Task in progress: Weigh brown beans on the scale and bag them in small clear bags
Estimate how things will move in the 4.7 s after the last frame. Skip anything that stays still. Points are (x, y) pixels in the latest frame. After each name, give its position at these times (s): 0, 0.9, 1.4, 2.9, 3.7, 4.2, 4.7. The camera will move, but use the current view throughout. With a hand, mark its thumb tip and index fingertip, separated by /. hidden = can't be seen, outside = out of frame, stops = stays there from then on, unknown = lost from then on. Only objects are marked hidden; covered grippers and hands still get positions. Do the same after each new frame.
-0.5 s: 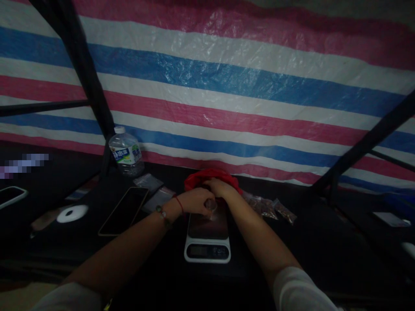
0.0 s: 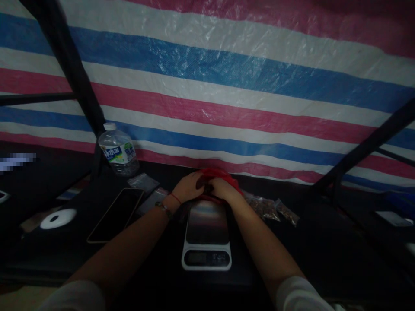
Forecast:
right hand: (210, 190)/(206, 191) (211, 179)/(199, 175) (209, 192)/(205, 188) (212, 176)/(204, 175) (216, 187)/(212, 187) (205, 182)/(201, 180) (207, 181)/(202, 179)

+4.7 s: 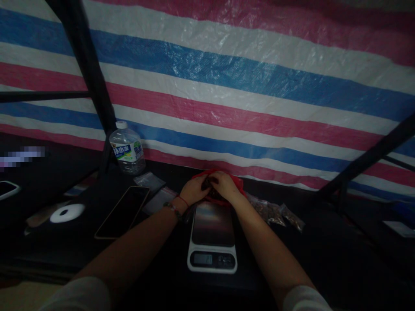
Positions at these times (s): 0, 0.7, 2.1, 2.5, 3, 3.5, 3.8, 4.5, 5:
small clear cup: (207, 184) (207, 185) (206, 183) (206, 185) (207, 184) (209, 187) (217, 204) (215, 222) (215, 222)
left hand: (210, 188)/(212, 178) (210, 188)/(213, 179) (209, 186)/(210, 171) (210, 188)/(211, 177) (206, 183)/(211, 176) (209, 191)/(214, 180) (217, 209)/(223, 201) (187, 229)/(201, 200) (192, 218)/(197, 204)
right hand: (213, 182)/(207, 180) (213, 180)/(208, 179) (218, 180)/(215, 181) (218, 177)/(212, 176) (222, 177)/(214, 175) (219, 184)/(215, 184) (209, 192)/(205, 186) (218, 186)/(213, 185) (218, 187)/(213, 186)

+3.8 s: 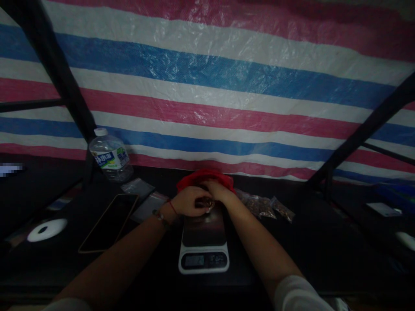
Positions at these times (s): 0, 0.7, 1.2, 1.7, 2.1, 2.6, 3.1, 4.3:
small clear cup: (207, 204) (206, 222) stops
small clear bag: hidden (176, 212) (179, 209) (188, 192) stops
left hand: (207, 209)/(213, 201) (177, 233)/(190, 202) (183, 220)/(187, 206) (196, 196)/(196, 177) (195, 198)/(194, 180) stops
right hand: (201, 192)/(196, 187) (209, 185)/(205, 185) (209, 186)/(205, 186) (211, 183)/(206, 182) (212, 187)/(207, 185) (206, 220)/(201, 222) (205, 220)/(201, 224) (214, 218)/(208, 218)

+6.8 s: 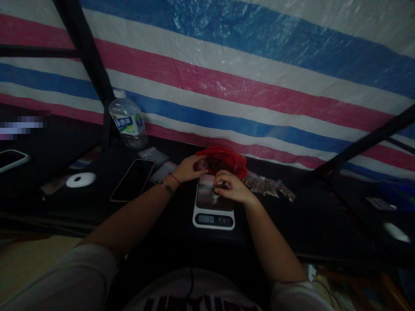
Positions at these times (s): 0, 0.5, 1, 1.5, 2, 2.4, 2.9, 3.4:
small clear cup: (217, 190) (217, 190) (217, 190) (217, 190) (217, 190) (218, 190) (221, 168) (211, 164)
small clear bag: (201, 164) (201, 164) (204, 167) (208, 169) (205, 168) stops
left hand: (207, 172)/(208, 158) (208, 172)/(208, 158) (210, 175)/(211, 159) (214, 178)/(217, 157) (212, 177)/(211, 161) (211, 177)/(211, 160) (213, 179)/(212, 164) (211, 175)/(210, 161)
right hand: (215, 191)/(215, 189) (219, 177)/(219, 177) (221, 168)/(217, 166) (210, 172)/(207, 172) (222, 200)/(217, 179) (217, 204)/(213, 187) (219, 176)/(218, 161) (210, 168)/(204, 160)

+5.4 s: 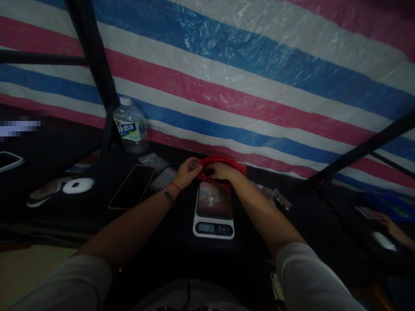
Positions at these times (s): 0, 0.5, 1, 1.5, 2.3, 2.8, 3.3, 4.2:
small clear cup: (212, 198) (212, 198) (210, 193) (209, 170) stops
small clear bag: (195, 165) (198, 173) (205, 188) hidden hidden hidden hidden hidden
left hand: (202, 167)/(200, 162) (203, 180)/(209, 170) (213, 196)/(213, 190) (214, 173)/(209, 172) stops
right hand: (211, 177)/(204, 174) (212, 175)/(208, 174) (214, 171)/(210, 169) (211, 166)/(208, 164) (210, 165)/(206, 164) (218, 181)/(216, 177) (221, 174)/(217, 174) (218, 167)/(214, 166)

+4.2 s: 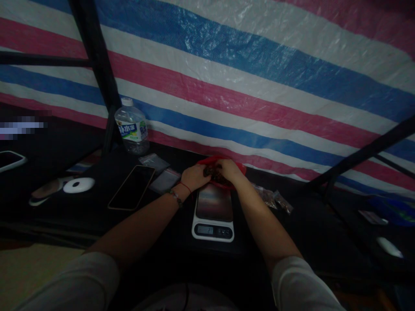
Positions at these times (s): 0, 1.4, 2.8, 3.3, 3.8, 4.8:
small clear cup: (208, 172) (218, 196) stops
small clear bag: hidden (205, 179) (203, 172) (201, 172) (201, 175) (201, 175)
left hand: (212, 176)/(207, 172) (212, 192)/(217, 174) (209, 178)/(207, 172) (208, 177)/(206, 172) (209, 181)/(209, 175) (208, 182)/(208, 176)
right hand: (218, 169)/(214, 167) (227, 175)/(221, 173) (221, 179)/(216, 176) (223, 177)/(217, 175) (223, 188)/(216, 186) (222, 191)/(217, 190)

